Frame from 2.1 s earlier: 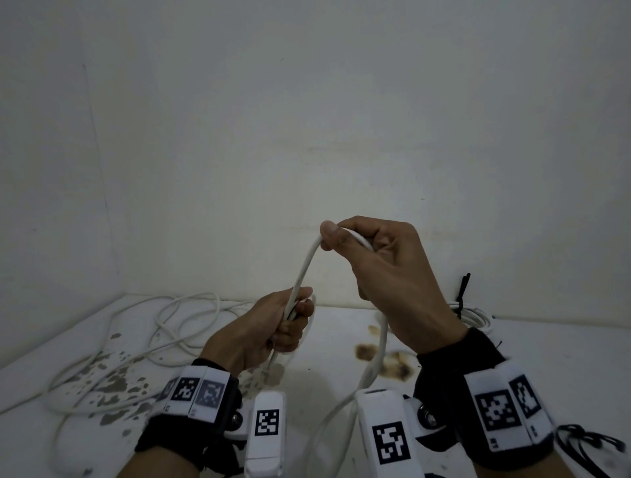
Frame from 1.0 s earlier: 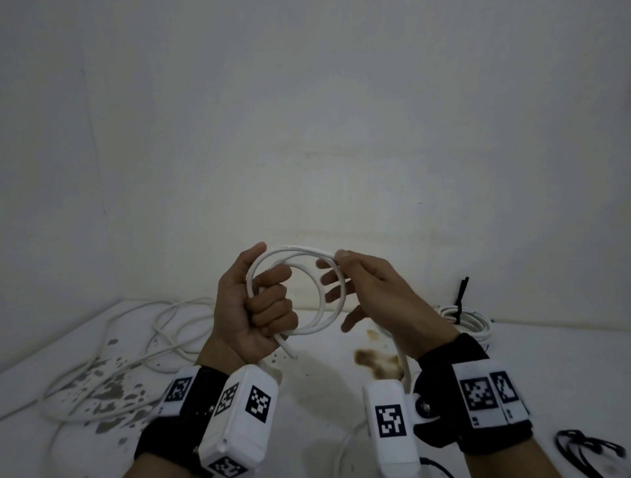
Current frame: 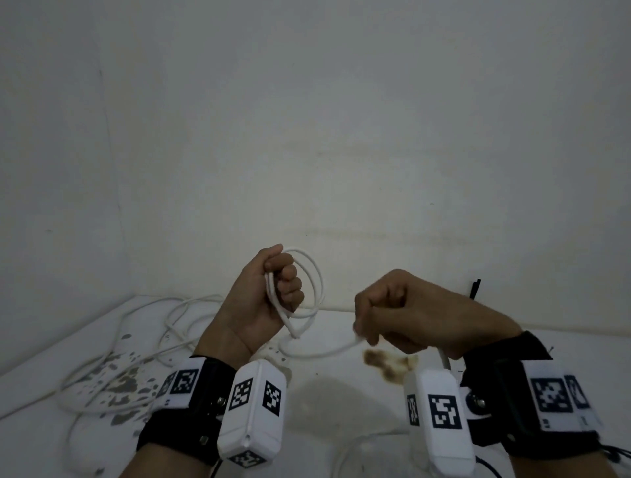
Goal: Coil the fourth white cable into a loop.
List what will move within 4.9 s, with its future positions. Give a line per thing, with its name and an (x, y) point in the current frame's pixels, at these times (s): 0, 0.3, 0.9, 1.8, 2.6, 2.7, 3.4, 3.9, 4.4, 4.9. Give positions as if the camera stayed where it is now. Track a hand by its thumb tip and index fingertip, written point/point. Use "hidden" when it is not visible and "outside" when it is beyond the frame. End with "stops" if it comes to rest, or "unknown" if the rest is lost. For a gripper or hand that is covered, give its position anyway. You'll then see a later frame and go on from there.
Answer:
white cable: (301, 301) (298, 294) (299, 276) (301, 274) (300, 277) (304, 276) (286, 276) (309, 300) (321, 308) (321, 295)
left hand: (282, 247)/(267, 270) (268, 245)/(253, 267) (266, 244)/(247, 266) (273, 247)/(273, 264) (273, 246)/(260, 266) (276, 245)/(263, 266) (241, 248)/(252, 263) (297, 249)/(314, 277) (320, 271)/(325, 296) (307, 251)/(280, 276)
right hand: (356, 333)/(377, 345) (357, 346)/(362, 352) (348, 280)/(348, 298) (362, 253)/(356, 270) (360, 273)/(352, 285) (354, 284)/(351, 295) (317, 341)/(316, 326) (302, 320)/(305, 323) (351, 297)/(375, 306) (340, 264)/(352, 288)

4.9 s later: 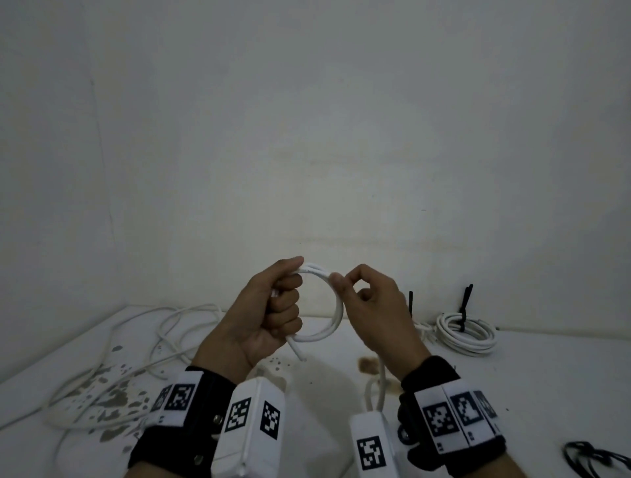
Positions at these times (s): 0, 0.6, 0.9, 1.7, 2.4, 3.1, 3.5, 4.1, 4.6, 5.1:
white cable: (314, 304) (281, 289) (282, 290) (320, 310) (242, 325) (274, 319) (293, 313) (310, 327) (294, 312) (287, 298)
left hand: (299, 260)/(272, 286) (238, 264)/(235, 282) (234, 260)/(247, 282) (324, 277)/(315, 315) (201, 266)/(215, 295) (251, 264)/(256, 304) (288, 271)/(274, 305) (308, 286)/(291, 305) (284, 267)/(273, 287) (270, 254)/(258, 276)
right hand: (333, 272)/(345, 296) (327, 321)/(313, 335) (300, 320)/(310, 338) (309, 319)/(330, 328) (276, 387)/(275, 329) (383, 295)/(378, 320) (269, 317)/(263, 292) (344, 252)/(342, 284) (320, 325)/(329, 357) (300, 383)/(299, 377)

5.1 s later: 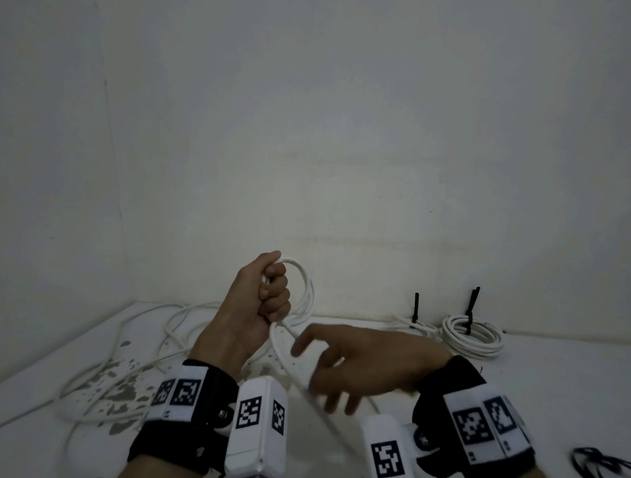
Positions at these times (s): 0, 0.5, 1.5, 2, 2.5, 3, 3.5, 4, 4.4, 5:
white cable: (294, 298) (333, 296) (339, 320) (344, 319) (299, 281) (287, 286) (339, 327) (311, 302) (308, 282) (253, 275)
left hand: (278, 253)/(266, 274) (315, 253)/(305, 281) (329, 266)/(299, 293) (338, 254)/(314, 288) (256, 249)/(249, 270) (250, 252)/(262, 267) (339, 276)/(333, 306) (299, 250)/(291, 279) (278, 240)/(265, 268) (211, 249)/(221, 267)
right hand: (306, 382)/(306, 375) (350, 252)/(340, 270) (339, 282)/(339, 296) (359, 251)/(370, 291) (310, 307)/(306, 330) (293, 328)/(321, 348) (327, 297)/(357, 302) (375, 278)/(382, 315) (355, 253)/(334, 273) (321, 306)/(333, 318)

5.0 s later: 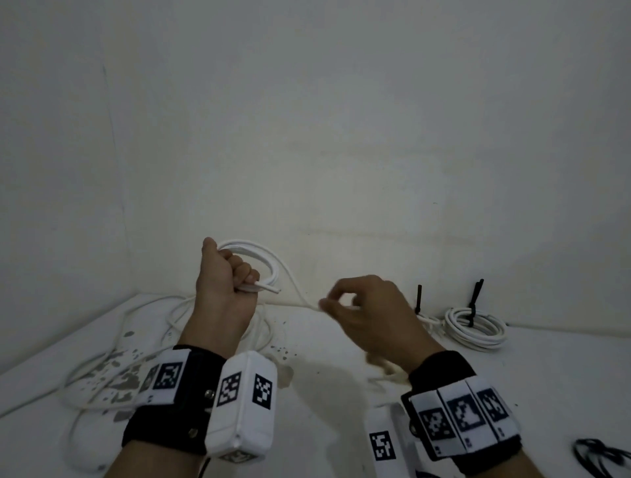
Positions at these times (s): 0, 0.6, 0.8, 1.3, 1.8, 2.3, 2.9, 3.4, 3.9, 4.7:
white cable: (254, 266) (321, 294) (338, 312) (340, 309) (314, 280) (307, 280) (318, 287) (319, 285) (331, 319) (334, 348)
left hand: (212, 239)/(222, 258) (314, 240)/(329, 282) (338, 255)/(338, 294) (338, 254)/(323, 286) (290, 233)/(278, 261) (280, 232)/(275, 259) (304, 241)/(299, 268) (299, 244)/(298, 267) (295, 225)/(316, 287) (300, 242)/(331, 297)
right hand: (323, 297)/(335, 309) (310, 296)/(310, 295) (324, 290)/(351, 280) (363, 258)/(359, 276) (349, 276)/(356, 268) (356, 314)/(332, 283) (322, 318)/(340, 311) (317, 313)/(320, 288) (327, 242)/(323, 290) (312, 284)/(321, 314)

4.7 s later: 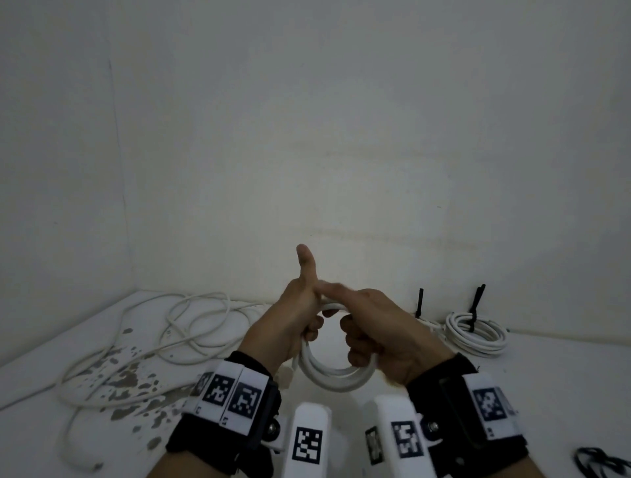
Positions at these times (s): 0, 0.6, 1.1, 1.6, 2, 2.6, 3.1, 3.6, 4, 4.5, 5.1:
white cable: (337, 350) (331, 347) (334, 342) (337, 329) (342, 322) (344, 323) (354, 348) (356, 342) (353, 334) (362, 347) (480, 385)
left hand: (304, 242)/(334, 298) (282, 244)/(329, 290) (283, 238)/(320, 294) (333, 248)/(348, 285) (342, 264)/(340, 295) (347, 261)/(338, 295) (357, 267)/(354, 320) (361, 283)/(355, 325) (355, 282)/(345, 312) (365, 287)/(374, 326) (471, 329)/(464, 358)
right hand: (316, 284)/(325, 315) (310, 296)/(305, 290) (313, 297)/(307, 295) (345, 276)/(341, 280) (350, 276)/(349, 274) (362, 278)/(352, 306) (348, 270)/(361, 319) (364, 268)/(371, 313) (367, 264)/(368, 312) (376, 273)/(372, 321) (508, 308)/(497, 352)

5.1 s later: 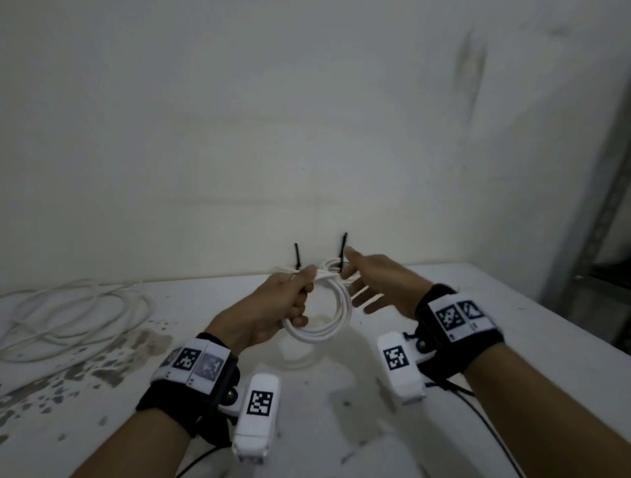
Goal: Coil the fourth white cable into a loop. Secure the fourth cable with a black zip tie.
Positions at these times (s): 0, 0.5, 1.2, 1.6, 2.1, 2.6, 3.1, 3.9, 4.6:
white cable: (318, 307) (371, 325) (389, 325) (354, 318) (233, 313) (192, 302) (192, 294) (196, 300) (178, 298)
black zip tie: hidden (415, 353) (442, 307) (374, 279) (231, 270) (184, 252) (194, 246) (204, 254) (201, 261)
left hand: (313, 267)/(306, 290) (369, 283)/(365, 304) (383, 283)/(381, 304) (352, 277)/(348, 299) (233, 267)/(226, 291) (190, 248)/(184, 275) (188, 250)/(197, 251) (193, 249)/(206, 249) (193, 254)/(206, 253)
right hand: (340, 246)/(337, 281) (416, 343)/(439, 348) (439, 297)/(447, 312) (378, 282)/(382, 291) (238, 293)/(237, 291) (190, 277)/(190, 273) (190, 251)/(197, 249) (208, 243)/(204, 229) (203, 250)/(199, 247)

